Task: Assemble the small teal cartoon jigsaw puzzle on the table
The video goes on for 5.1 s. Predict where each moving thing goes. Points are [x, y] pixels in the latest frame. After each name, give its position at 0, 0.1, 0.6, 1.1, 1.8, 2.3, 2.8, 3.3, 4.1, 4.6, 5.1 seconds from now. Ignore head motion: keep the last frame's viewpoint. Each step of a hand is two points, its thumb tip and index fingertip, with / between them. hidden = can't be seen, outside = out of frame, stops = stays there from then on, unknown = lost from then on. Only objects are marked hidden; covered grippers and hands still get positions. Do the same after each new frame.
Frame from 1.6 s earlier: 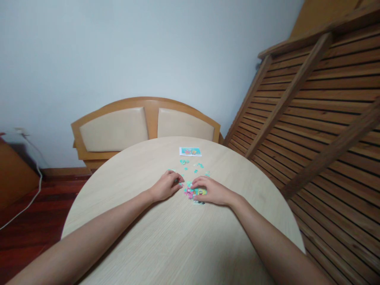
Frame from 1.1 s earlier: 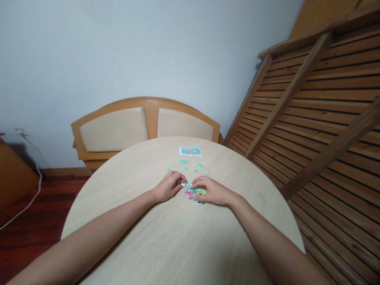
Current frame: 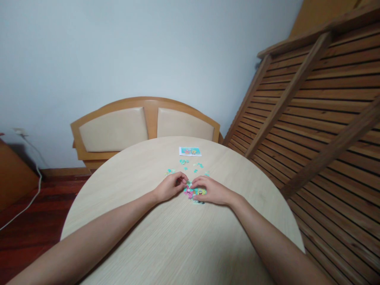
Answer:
pink jigsaw piece: hidden hidden hidden [165, 180] [164, 180] [162, 180] [163, 181] [178, 186] [185, 191] stops
left hand: [187, 186]/[188, 183] [187, 186]/[188, 183] [185, 182]/[185, 181] [163, 171]/[163, 172] [164, 180]/[165, 180] [162, 182]/[161, 183] [163, 184]/[162, 185] [177, 185]/[175, 186] [186, 189]/[181, 194] [185, 195]/[183, 192] [187, 194]/[186, 194]
right hand: [193, 199]/[190, 190] [193, 199]/[190, 190] [194, 199]/[190, 190] [192, 199]/[190, 190] [191, 197]/[188, 189] [190, 195]/[187, 187] [190, 195]/[187, 187] [191, 195]/[187, 187] [192, 195]/[189, 187] [194, 192]/[190, 185] [205, 184]/[202, 179]

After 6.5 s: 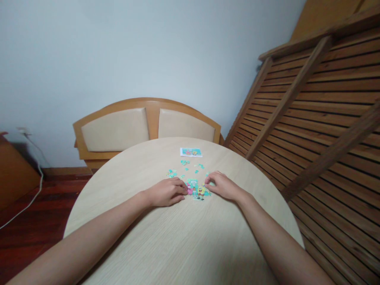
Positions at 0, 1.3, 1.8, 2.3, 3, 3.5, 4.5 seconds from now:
green patterned jigsaw piece: hidden hidden hidden hidden [171, 171] [168, 172] [185, 187]
left hand: [184, 199]/[188, 198] [181, 195]/[187, 198] [181, 195]/[189, 198] [170, 172]/[172, 172] [167, 175]/[171, 172] [167, 174]/[168, 175] [187, 187]/[184, 188]
right hand: [206, 185]/[206, 186] [191, 192]/[188, 193] [189, 198]/[187, 194] [187, 199]/[186, 196] [191, 200]/[188, 193] [195, 195]/[192, 191] [197, 196]/[194, 191]

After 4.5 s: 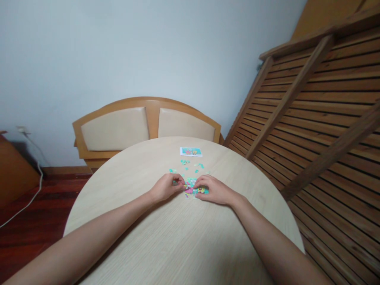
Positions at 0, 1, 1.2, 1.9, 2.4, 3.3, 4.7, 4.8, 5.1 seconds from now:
green patterned jigsaw piece: [185, 187] [191, 193] [191, 193] [188, 195] stops
left hand: [187, 187]/[184, 187] [191, 194]/[192, 196] [192, 194]/[192, 195] [185, 197]/[192, 188] [168, 174]/[170, 172] [181, 177]/[180, 168] [179, 174]/[182, 172] [179, 174]/[182, 172] [177, 173]/[179, 169]
right hand: [197, 195]/[194, 190] [197, 194]/[193, 190] [197, 194]/[193, 190] [194, 196]/[191, 191] [193, 199]/[191, 200] [204, 182]/[203, 183] [208, 178]/[206, 174] stops

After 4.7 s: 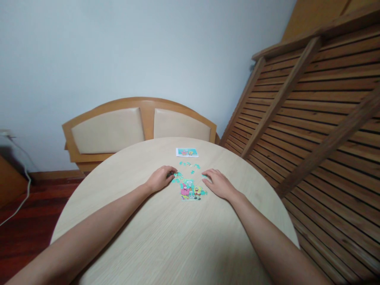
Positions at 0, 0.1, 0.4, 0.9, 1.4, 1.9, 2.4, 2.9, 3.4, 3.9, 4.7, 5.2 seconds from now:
teal jigsaw piece: hidden hidden hidden [174, 173] [172, 175] [176, 175] [181, 189] [182, 192] stops
left hand: [174, 176]/[177, 173] [174, 175]/[177, 173] [172, 174]/[174, 170] [173, 176]/[175, 170] [173, 176]/[172, 175] [175, 174]/[176, 176] [183, 188]/[179, 191] [181, 190]/[179, 194] [181, 191]/[180, 194] [180, 182]/[182, 175] stops
right hand: [204, 179]/[202, 175] [203, 179]/[202, 175] [203, 180]/[202, 176] [200, 181]/[198, 177] [194, 186]/[191, 182] [192, 194]/[187, 188] [192, 196]/[190, 191] [192, 199]/[190, 192] [192, 200]/[189, 192] [195, 189]/[192, 184] [198, 179]/[202, 164] [194, 174]/[199, 161]

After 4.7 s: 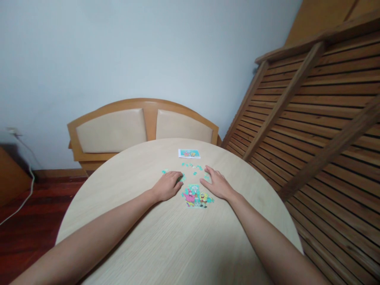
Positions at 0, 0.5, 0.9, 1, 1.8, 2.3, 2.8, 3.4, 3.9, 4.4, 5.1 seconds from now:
pale teal jigsaw piece: [201, 168] [202, 167] [217, 175] [218, 177] [212, 184] [209, 190] [209, 193] [208, 193] [210, 188] [209, 187] [211, 190]
left hand: [182, 183]/[184, 177] [183, 184]/[185, 179] [191, 200]/[198, 191] [191, 203]/[199, 195] [190, 206]/[199, 197] [190, 205]/[198, 197] [190, 205]/[198, 197] [190, 206]/[198, 197] [190, 203]/[198, 195] [190, 199]/[196, 193] [190, 198]/[195, 192]
right hand: [201, 180]/[205, 166] [197, 175]/[202, 162] [219, 178]/[215, 176] [220, 179]/[216, 178] [212, 185]/[212, 186] [209, 193]/[212, 192] [211, 196]/[212, 195] [209, 195]/[209, 196] [211, 189]/[209, 187] [210, 189]/[210, 186] [212, 192]/[212, 189]

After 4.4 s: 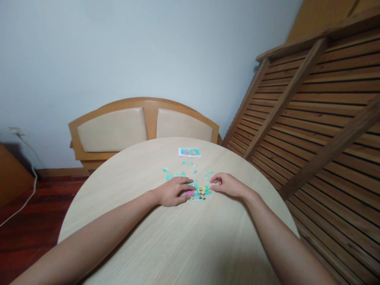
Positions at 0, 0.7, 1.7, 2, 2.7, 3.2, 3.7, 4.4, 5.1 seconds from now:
pale teal jigsaw piece: [210, 185] [211, 188] [208, 195] [207, 195] [206, 196] [209, 202] stops
left hand: [190, 197]/[197, 191] [190, 196]/[196, 190] [190, 196]/[196, 190] [190, 196]/[196, 190] [190, 196]/[196, 190] [189, 197]/[197, 191] [181, 181]/[183, 174] [181, 179]/[183, 178] [183, 172]/[180, 171]
right hand: [211, 188]/[211, 184] [213, 190]/[212, 188] [208, 197]/[208, 195] [207, 198]/[206, 196] [206, 198]/[204, 198] [206, 193]/[203, 193] [207, 182]/[203, 178] stops

